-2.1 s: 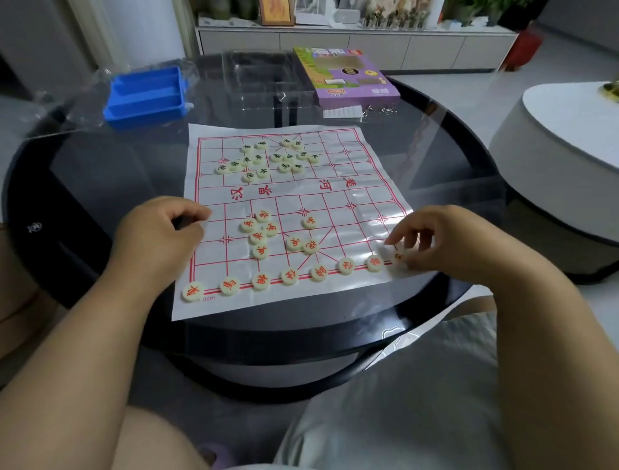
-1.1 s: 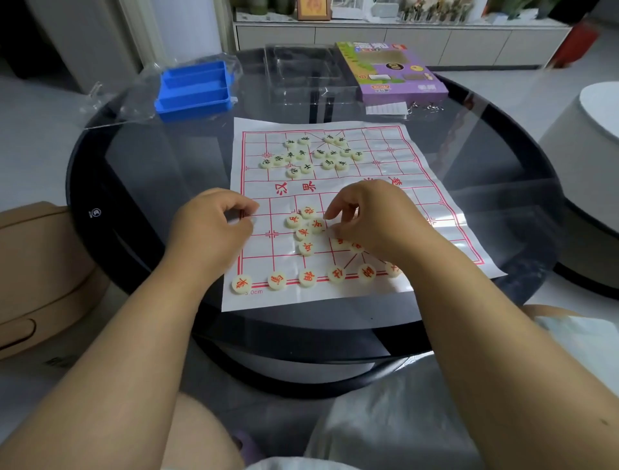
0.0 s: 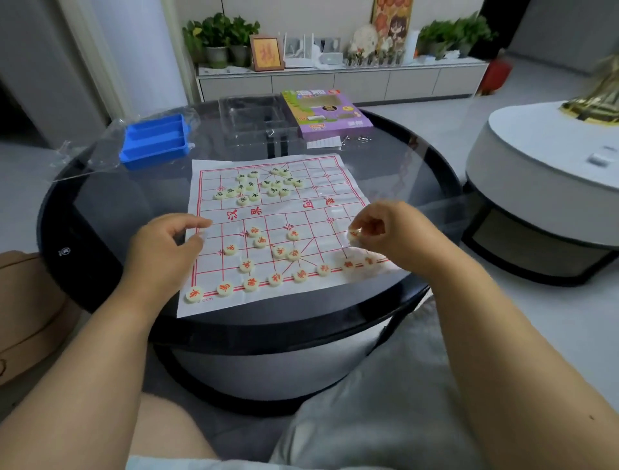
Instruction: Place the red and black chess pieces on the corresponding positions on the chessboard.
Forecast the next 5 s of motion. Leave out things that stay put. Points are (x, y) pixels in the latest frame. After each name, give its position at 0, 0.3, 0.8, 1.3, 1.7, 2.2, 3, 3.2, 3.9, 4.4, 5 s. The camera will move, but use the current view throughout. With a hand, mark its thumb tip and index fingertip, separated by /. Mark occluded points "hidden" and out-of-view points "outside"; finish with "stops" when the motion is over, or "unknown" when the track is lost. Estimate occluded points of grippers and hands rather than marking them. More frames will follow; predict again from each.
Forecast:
round chess piece with red character: (354, 235) (387, 251) (393, 254) hidden hidden hidden hidden hidden (396, 258) hidden hidden
round chess piece with red character: (253, 232) (253, 232) (253, 232) (253, 232) (253, 232) (253, 232) (213, 252) (219, 252) (222, 252) (223, 249) (198, 222)
round chess piece with red character: (294, 255) (294, 255) (294, 255) (294, 255) (294, 255) (293, 253) (293, 251) (298, 243) (355, 227) (351, 225) (346, 224)
left hand: (204, 227)/(209, 216) (228, 224)/(236, 214) (220, 223)/(228, 211) (217, 226)/(219, 217) (223, 233)/(224, 220) (243, 220)/(248, 205) (219, 256)/(219, 245) (226, 256)/(226, 243) (225, 257)/(226, 241) (234, 250)/(235, 232) (205, 221)/(201, 212)
right hand: (348, 239)/(348, 230) (387, 255)/(380, 247) (392, 256)/(385, 242) (313, 235)/(307, 224) (293, 251)/(287, 237) (287, 258)/(284, 243) (291, 252)/(286, 241) (298, 243)/(293, 236) (356, 229)/(349, 224) (301, 233)/(294, 217) (275, 246)/(268, 236)

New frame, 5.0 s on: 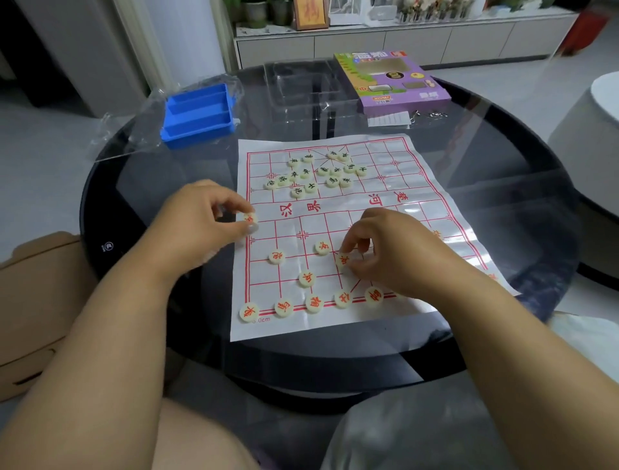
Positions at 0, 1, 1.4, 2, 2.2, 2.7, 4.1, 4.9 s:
round chess piece with red character: (251, 220) hidden hidden hidden hidden hidden (252, 240) (252, 240)
round chess piece with red character: (322, 248) (322, 248) (322, 248) (322, 248) (322, 248) (323, 244) (447, 215) (447, 218)
round chess piece with red character: (307, 279) (307, 279) (309, 280) (305, 268) (299, 255) (295, 244) (404, 223) (405, 220)
round chess piece with red character: (361, 240) (361, 240) (360, 237) (355, 223) (353, 226) hidden hidden (354, 228)
round chess piece with red character: (343, 259) (303, 234) stops
left hand: (258, 220)/(254, 209) (303, 252)/(302, 240) (325, 275)/(311, 260) (319, 269)/(311, 257) (314, 259)/(306, 247) (306, 247)/(302, 236) (416, 217)/(408, 209) (311, 160)/(312, 151)
right hand: (340, 256)/(331, 240) (351, 213)/(348, 198) (360, 238)/(355, 225) (353, 221)/(351, 212) (351, 225)/(349, 216) (317, 246)/(317, 231) (444, 213)/(446, 206) (418, 183)/(417, 174)

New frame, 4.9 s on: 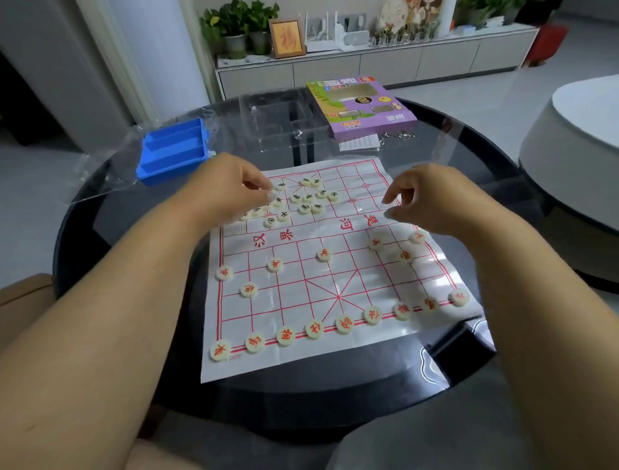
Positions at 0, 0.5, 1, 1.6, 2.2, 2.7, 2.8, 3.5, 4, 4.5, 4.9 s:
round chess piece with black character: (259, 210) (259, 210) (259, 210) (259, 210) (259, 210) (259, 210) (257, 210) (299, 172) stops
left hand: (277, 192)/(279, 183) (245, 193)/(251, 186) (233, 195)/(237, 183) (235, 191)/(242, 190) (234, 188)/(242, 190) (230, 186)/(241, 188) (229, 187)/(239, 185) (234, 189)/(242, 186) stops
right hand: (383, 207)/(382, 198) (334, 188)/(331, 182) (337, 187)/(335, 179) (313, 176)/(308, 172) (280, 212)/(271, 203) (256, 211)/(250, 201) (257, 209)/(251, 203) (300, 171)/(296, 165) (306, 179)/(302, 173) (316, 200)/(307, 191) (326, 175)/(323, 171)

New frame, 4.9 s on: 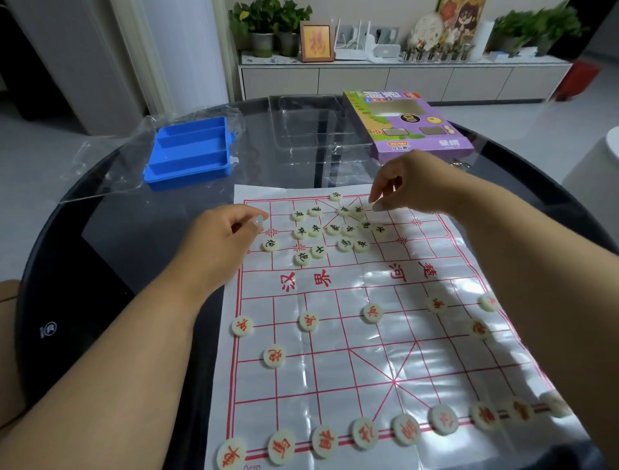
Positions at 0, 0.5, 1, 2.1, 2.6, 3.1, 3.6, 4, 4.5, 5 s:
round chess piece with black character: (318, 251) (318, 251) (356, 181) (359, 197) stops
round chess piece with black character: (380, 230) (380, 230) (380, 230) (380, 230) (371, 210) (311, 194) (314, 195) stops
round chess piece with black character: (315, 210) (315, 210) (315, 210) (315, 210) (315, 210) (315, 210) (315, 210) (314, 211) (289, 200) (289, 200)
right hand: (373, 206)/(370, 200) (350, 242)/(338, 230) (351, 185)/(353, 181) (360, 201)/(361, 198) (373, 212)/(370, 205) (309, 191)/(306, 188) (315, 191)/(308, 187) (319, 211)/(307, 203) (304, 188)/(296, 180) (358, 203)/(351, 195)

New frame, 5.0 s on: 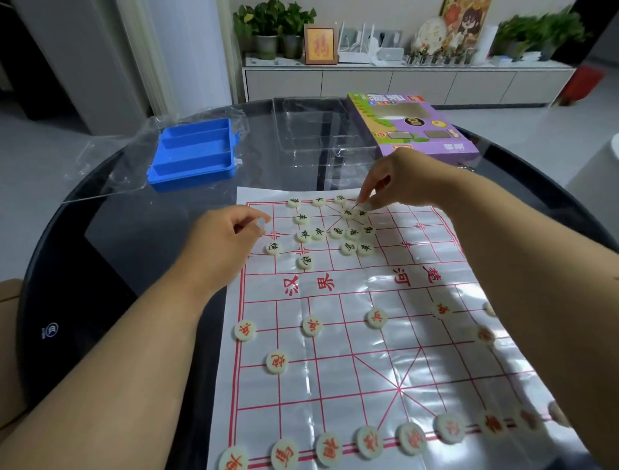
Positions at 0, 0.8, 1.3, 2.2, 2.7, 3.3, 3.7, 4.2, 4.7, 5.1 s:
round chess piece with black character: (337, 232) (388, 179) (383, 193) hidden hidden hidden hidden hidden hidden hidden
round chess piece with black character: (368, 231) (368, 231) (368, 231) (343, 195) (273, 202) (269, 205) stops
left hand: (263, 215)/(272, 213) (263, 215)/(271, 212) (262, 215)/(270, 212) (259, 214)/(268, 213) (248, 211)/(257, 208) (261, 213)/(267, 213) (233, 206)/(243, 203) (237, 206)/(246, 207) stops
right hand: (362, 206)/(355, 199) (387, 182)/(388, 180) (384, 188)/(380, 179) (342, 200)/(342, 193) (271, 205)/(272, 198) (322, 200)/(315, 194) (301, 222)/(294, 208) (330, 226)/(315, 214) (325, 234)/(314, 222) (363, 237)/(350, 225)

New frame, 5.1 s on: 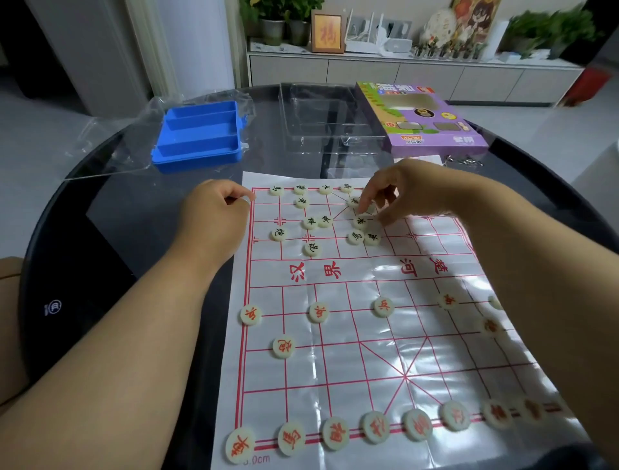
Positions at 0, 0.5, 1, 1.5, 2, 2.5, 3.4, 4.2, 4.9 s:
round chess piece with black character: (360, 222) (360, 222) (344, 176) (264, 175) (253, 190) stops
round chess piece with black character: (372, 238) (372, 238) (372, 238) (372, 240) (372, 241) (372, 242) (344, 238) (333, 240) (333, 240)
round chess piece with black character: (356, 236) (356, 236) (356, 236) (356, 236) (356, 236) (356, 236) hidden (405, 179) hidden
left hand: (247, 191)/(254, 192) (246, 192)/(253, 193) (245, 192)/(254, 192) (243, 199)/(246, 187) (247, 201)/(254, 200) (249, 202)/(255, 209) (250, 202)/(255, 205) (249, 204)/(253, 199) (250, 204)/(254, 198)
right hand: (371, 226)/(358, 213) (365, 230)/(346, 216) (342, 181)/(346, 168) (260, 175)/(263, 166) (272, 167)/(269, 154) (369, 250)/(357, 230) (352, 232)/(347, 227) (399, 184)/(403, 180) (390, 187)/(393, 170)

